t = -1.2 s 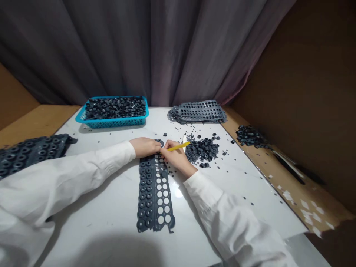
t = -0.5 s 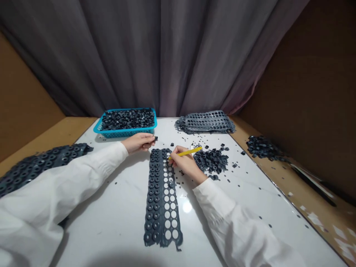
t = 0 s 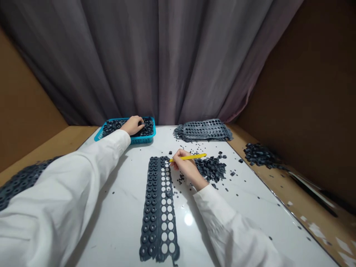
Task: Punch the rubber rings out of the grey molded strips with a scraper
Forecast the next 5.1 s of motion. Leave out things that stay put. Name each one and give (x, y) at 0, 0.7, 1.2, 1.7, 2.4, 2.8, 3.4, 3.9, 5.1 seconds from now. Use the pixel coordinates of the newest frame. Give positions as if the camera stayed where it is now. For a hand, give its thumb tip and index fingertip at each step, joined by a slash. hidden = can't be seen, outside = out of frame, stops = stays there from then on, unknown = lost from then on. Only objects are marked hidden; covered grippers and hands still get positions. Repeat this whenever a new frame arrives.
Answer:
yellow pen-shaped scraper: (190, 157) (184, 157) (180, 157) (178, 157) (181, 156) stops
left hand: (144, 125)/(144, 123) (140, 124)/(137, 116) (137, 116)/(137, 110) (164, 166)/(164, 166) (162, 166)/(163, 166) (163, 166)/(164, 166) stops
right hand: (174, 157)/(176, 160) (172, 161)/(172, 163) (169, 162)/(170, 163) stops

